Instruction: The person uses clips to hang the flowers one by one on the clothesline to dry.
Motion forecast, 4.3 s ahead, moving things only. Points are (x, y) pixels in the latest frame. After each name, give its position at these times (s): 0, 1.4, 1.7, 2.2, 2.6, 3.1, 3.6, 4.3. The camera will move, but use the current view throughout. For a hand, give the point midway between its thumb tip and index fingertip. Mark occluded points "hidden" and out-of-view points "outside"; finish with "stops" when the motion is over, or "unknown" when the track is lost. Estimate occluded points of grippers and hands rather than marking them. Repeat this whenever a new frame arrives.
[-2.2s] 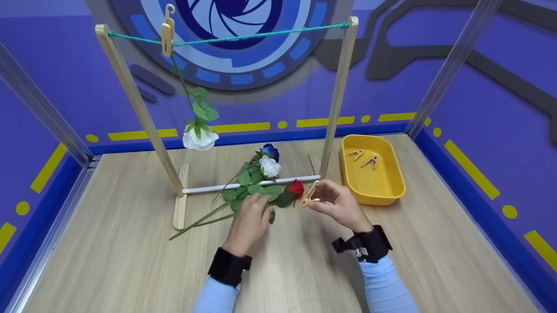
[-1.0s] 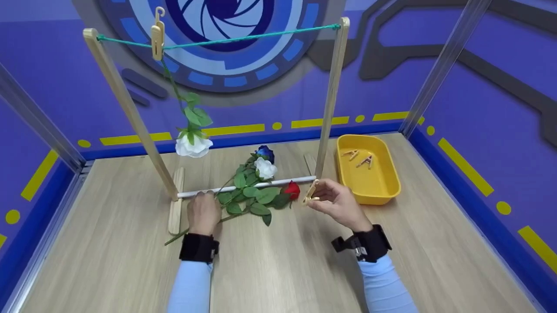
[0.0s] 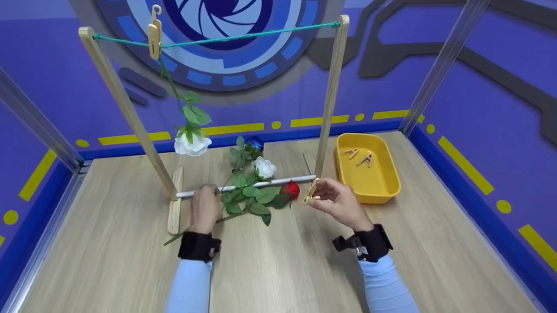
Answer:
blue rose: (241, 158) (282, 188) (292, 208) (298, 225) (296, 226) stops
beige hook clip: (312, 191) (328, 183) (329, 184) (324, 186) (322, 187) (320, 188) stops
left hand: (224, 198) (237, 219) (245, 228) (251, 238) (243, 243) (244, 241) (249, 237) (261, 233)
right hand: (312, 199) (330, 193) (331, 193) (325, 195) (323, 196) (320, 198) stops

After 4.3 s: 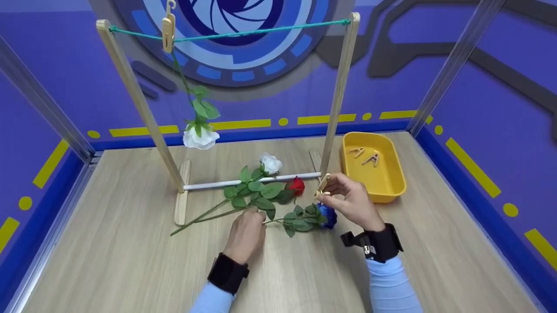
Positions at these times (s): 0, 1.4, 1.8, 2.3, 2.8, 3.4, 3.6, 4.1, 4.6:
blue rose: (297, 219) (293, 217) (291, 221) (283, 217) (275, 210) (260, 200) (256, 193) (244, 170) (236, 144)
beige hook clip: (322, 186) (320, 187) (320, 188) (320, 187) (319, 186) (311, 162) (305, 148) (280, 109) (251, 60)
left hand: (265, 227) (263, 222) (264, 205) (254, 197) (259, 189) (261, 176) (258, 167) (247, 136) (239, 109)
right hand: (322, 194) (320, 196) (320, 196) (320, 196) (318, 195) (312, 171) (306, 158) (282, 119) (256, 75)

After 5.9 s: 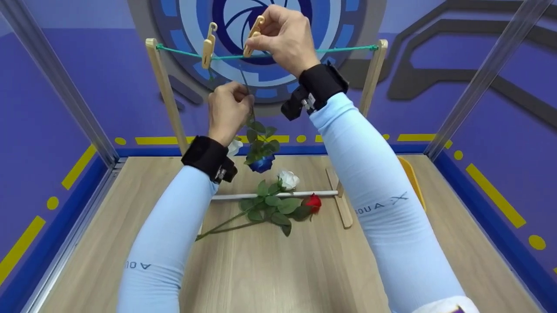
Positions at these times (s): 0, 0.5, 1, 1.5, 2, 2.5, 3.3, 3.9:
beige hook clip: hidden (250, 49) (247, 53) (246, 54) stops

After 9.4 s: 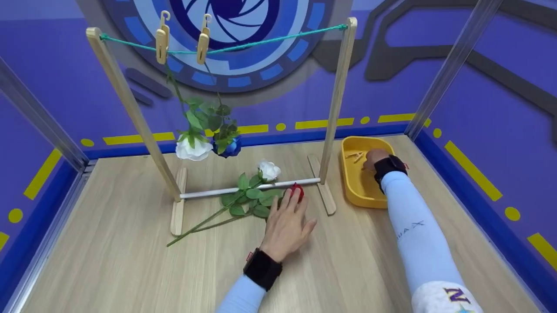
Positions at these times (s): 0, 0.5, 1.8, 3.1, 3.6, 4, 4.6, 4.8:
pale pink hook clip: hidden hidden (346, 180) (309, 207) (306, 208) (300, 200) (308, 199) (309, 198)
right hand: (370, 170) (371, 176) (350, 189) (317, 207) (315, 203) (312, 200) (305, 204) (306, 203)

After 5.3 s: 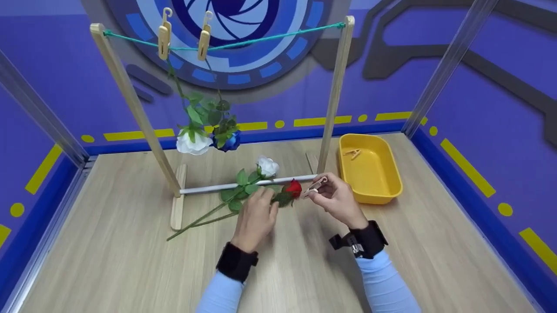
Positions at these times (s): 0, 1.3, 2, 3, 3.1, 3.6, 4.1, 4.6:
white rose: (237, 191) (237, 190) (237, 190) (246, 185) (249, 185) (266, 211) (279, 222) (284, 220)
pale pink hook clip: (314, 187) (320, 187) (319, 187) (324, 184) (327, 184) (328, 183) (326, 183) (322, 185)
left hand: (279, 203) (212, 216) (211, 217) (221, 197) (224, 196) (238, 202) (255, 204) (256, 200)
right hand: (314, 193) (319, 193) (318, 193) (323, 191) (325, 190) (328, 188) (326, 190) (322, 191)

